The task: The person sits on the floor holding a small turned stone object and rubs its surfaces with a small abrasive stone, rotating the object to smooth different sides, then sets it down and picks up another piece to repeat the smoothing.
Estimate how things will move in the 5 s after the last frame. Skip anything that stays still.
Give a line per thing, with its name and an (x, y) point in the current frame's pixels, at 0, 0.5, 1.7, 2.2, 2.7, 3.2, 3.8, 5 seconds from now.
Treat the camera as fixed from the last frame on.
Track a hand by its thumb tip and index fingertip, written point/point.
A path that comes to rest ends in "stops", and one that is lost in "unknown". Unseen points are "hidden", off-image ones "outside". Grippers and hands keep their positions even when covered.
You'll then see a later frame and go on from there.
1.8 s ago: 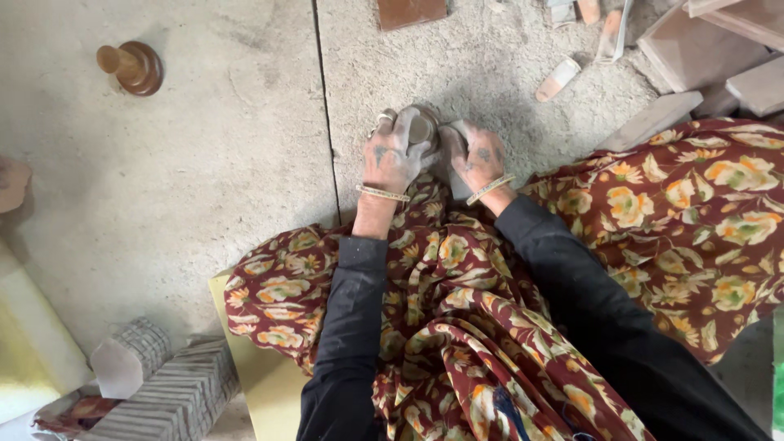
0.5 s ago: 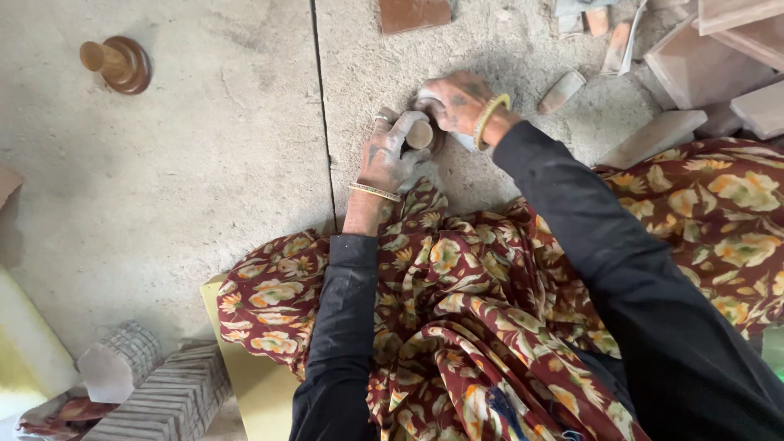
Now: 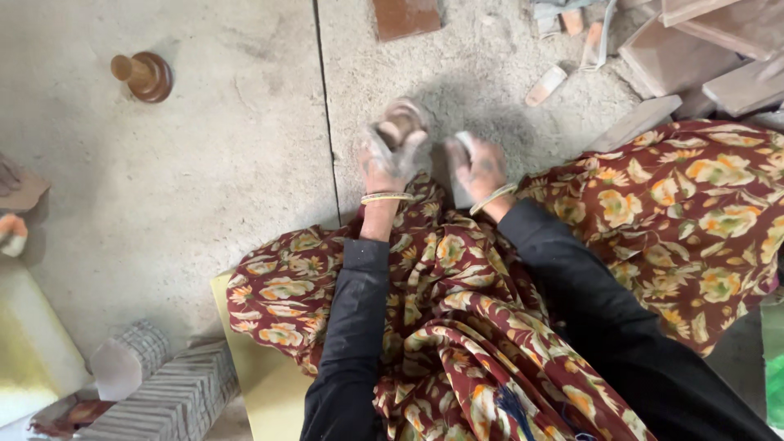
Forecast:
dusty brown turned knob: (399, 126) (423, 124) (433, 134) (435, 135) (434, 130) (437, 131) (437, 139) (436, 124)
folded gray sandpaper: (461, 172) (464, 153) (459, 161) (460, 148) (458, 144) (463, 172) (466, 155) (455, 182)
left hand: (425, 138)/(387, 126) (424, 148)/(411, 100) (435, 152)/(439, 112) (436, 154)/(437, 115) (435, 146)/(435, 108) (447, 149)/(422, 114) (431, 162)/(417, 117) (429, 152)/(416, 102)
right hand: (450, 149)/(448, 138) (449, 119)/(458, 121) (454, 132)/(458, 127) (458, 135)/(459, 105) (456, 123)/(460, 116) (462, 137)/(459, 130) (460, 131)/(455, 124) (456, 178)/(452, 165)

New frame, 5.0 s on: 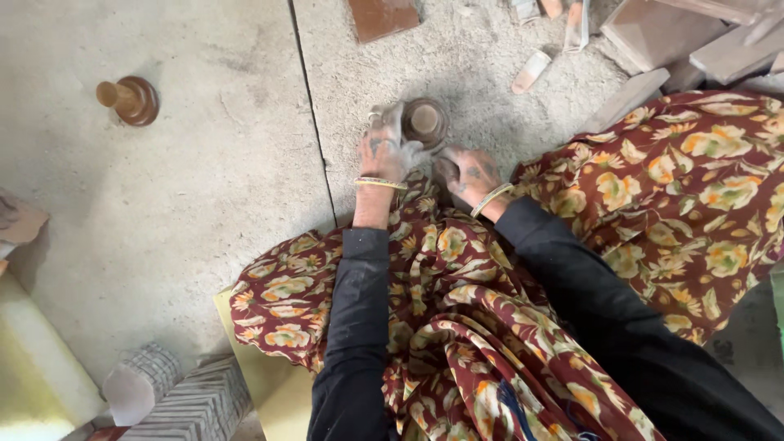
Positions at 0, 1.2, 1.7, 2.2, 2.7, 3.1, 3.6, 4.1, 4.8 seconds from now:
folded gray sandpaper: (448, 178) (446, 129) (452, 136) (453, 144) (461, 167) (455, 166) (465, 165) (449, 108) (431, 114)
left hand: (419, 149)/(401, 101) (423, 152)/(408, 109) (426, 156)/(408, 111) (431, 144)/(406, 103) (439, 129)/(425, 91) (420, 154)/(412, 116) (427, 157)/(416, 115) (446, 137)/(423, 97) (437, 128)/(425, 85)
right hand: (449, 173)/(444, 160) (440, 113)/(441, 101) (440, 111)/(440, 103) (447, 121)/(450, 118) (455, 142)/(454, 135) (449, 139)/(452, 136) (453, 138)/(460, 137) (463, 127)/(448, 100) (426, 133)/(426, 86)

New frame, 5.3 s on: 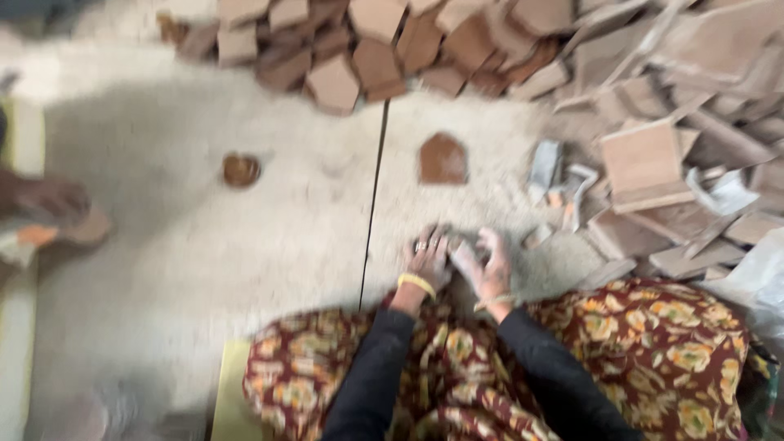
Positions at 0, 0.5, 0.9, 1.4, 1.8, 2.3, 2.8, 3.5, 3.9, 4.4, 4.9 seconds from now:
dusty brown turned knob: hidden hidden hidden hidden hidden hidden hidden hidden (458, 233) (455, 242) (455, 251)
folded gray sandpaper: (463, 251) (471, 256) (461, 257) (462, 250) (459, 244) (464, 248) (460, 259) (462, 242) (482, 268) (488, 249) (469, 244)
left hand: (448, 265)/(449, 234) (465, 266)/(458, 235) (455, 277)/(456, 241) (456, 274)/(454, 239) (461, 270)/(455, 235) (459, 274)/(454, 242) (455, 273)/(453, 239) (451, 271)/(452, 236) (467, 255)/(449, 210) (432, 219)/(447, 208) (444, 223)/(451, 216)
right hand: (460, 252)/(484, 228) (468, 280)/(469, 247) (475, 290)/(468, 256) (470, 283)/(469, 250) (467, 276)/(466, 242) (468, 278)/(465, 248) (461, 284)/(452, 255) (466, 274)/(466, 248) (488, 259)/(478, 245) (493, 255)/(488, 230) (463, 281)/(464, 248)

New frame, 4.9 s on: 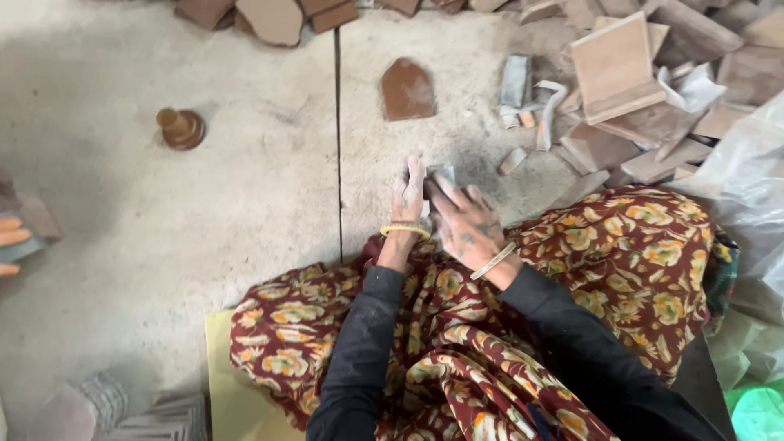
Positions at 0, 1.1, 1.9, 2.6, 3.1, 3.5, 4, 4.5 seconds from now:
dusty brown turned knob: (429, 190) (429, 196) (428, 203) (428, 189) (425, 187) (413, 198) (388, 182) (411, 190)
folded gray sandpaper: (442, 179) (450, 196) hidden hidden hidden hidden (476, 197) (431, 195)
left hand: (414, 161)/(420, 154) (434, 189)/(428, 176) (430, 205)/(426, 187) (410, 167)/(427, 173) (420, 171)/(426, 161) (410, 206)/(418, 189) (343, 166)/(370, 155) (378, 172)/(411, 166)
right hand: (440, 218)/(437, 184) (446, 198)/(427, 181) (405, 220)/(409, 205) (433, 200)/(436, 189) (421, 198)/(421, 192) (406, 229)/(397, 201) (489, 189)/(474, 170) (424, 214)/(430, 172)

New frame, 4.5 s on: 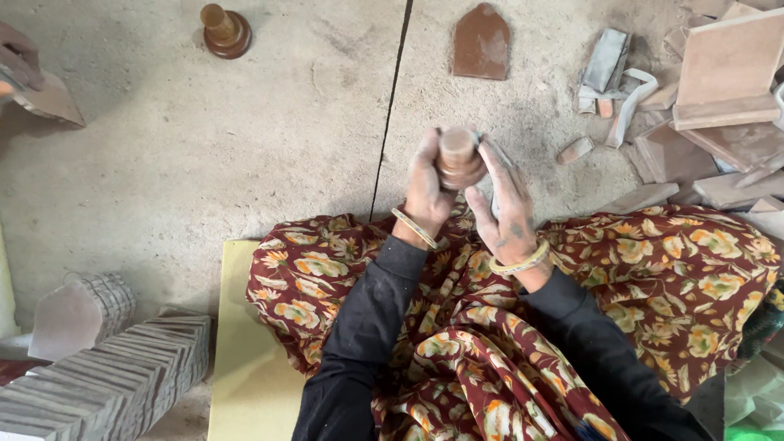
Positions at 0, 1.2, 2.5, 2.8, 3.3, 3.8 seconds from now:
dusty brown turned knob: (458, 158) (460, 152) (449, 142) (449, 147) (449, 138) (448, 145)
folded gray sandpaper: (488, 169) (497, 184) (462, 156) (458, 139) (486, 142) (483, 145)
left hand: (429, 131)/(465, 132) (463, 153)/(464, 128) (431, 142)/(450, 119) (437, 151)/(449, 121) (430, 145)/(442, 118) (441, 141)/(442, 128)
right hand: (475, 188)/(492, 144) (481, 187)/(493, 143) (449, 203)/(476, 141) (460, 184)/(470, 124) (474, 193)/(495, 145) (437, 216)/(465, 155)

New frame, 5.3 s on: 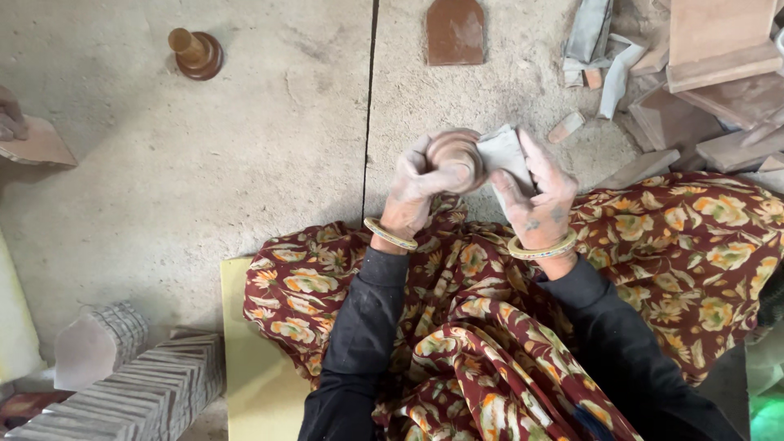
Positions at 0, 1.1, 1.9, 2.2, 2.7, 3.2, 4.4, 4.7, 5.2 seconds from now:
dusty brown turned knob: (454, 160) (480, 198) (465, 168) (470, 183) (454, 187) (446, 187) (459, 181) (462, 180) (425, 175)
folded gray sandpaper: (503, 156) (486, 146) (493, 137) (470, 144) (447, 142) (438, 146) (413, 157) (444, 135) (418, 132)
left hand: (465, 176)/(465, 138) (489, 220)/(498, 180) (481, 200)/(474, 140) (487, 204)/(480, 163) (485, 192)/(463, 140) (462, 164)/(471, 157) (408, 168)/(445, 136) (416, 168)/(439, 142) (410, 152)/(424, 138)
right hand: (495, 168)/(522, 127) (485, 162)/(499, 126) (493, 146)/(496, 151) (475, 149)/(482, 153) (452, 142)/(466, 144) (444, 143)/(458, 138) (418, 181)/(437, 147) (456, 120)/(450, 136) (420, 129)/(427, 132)

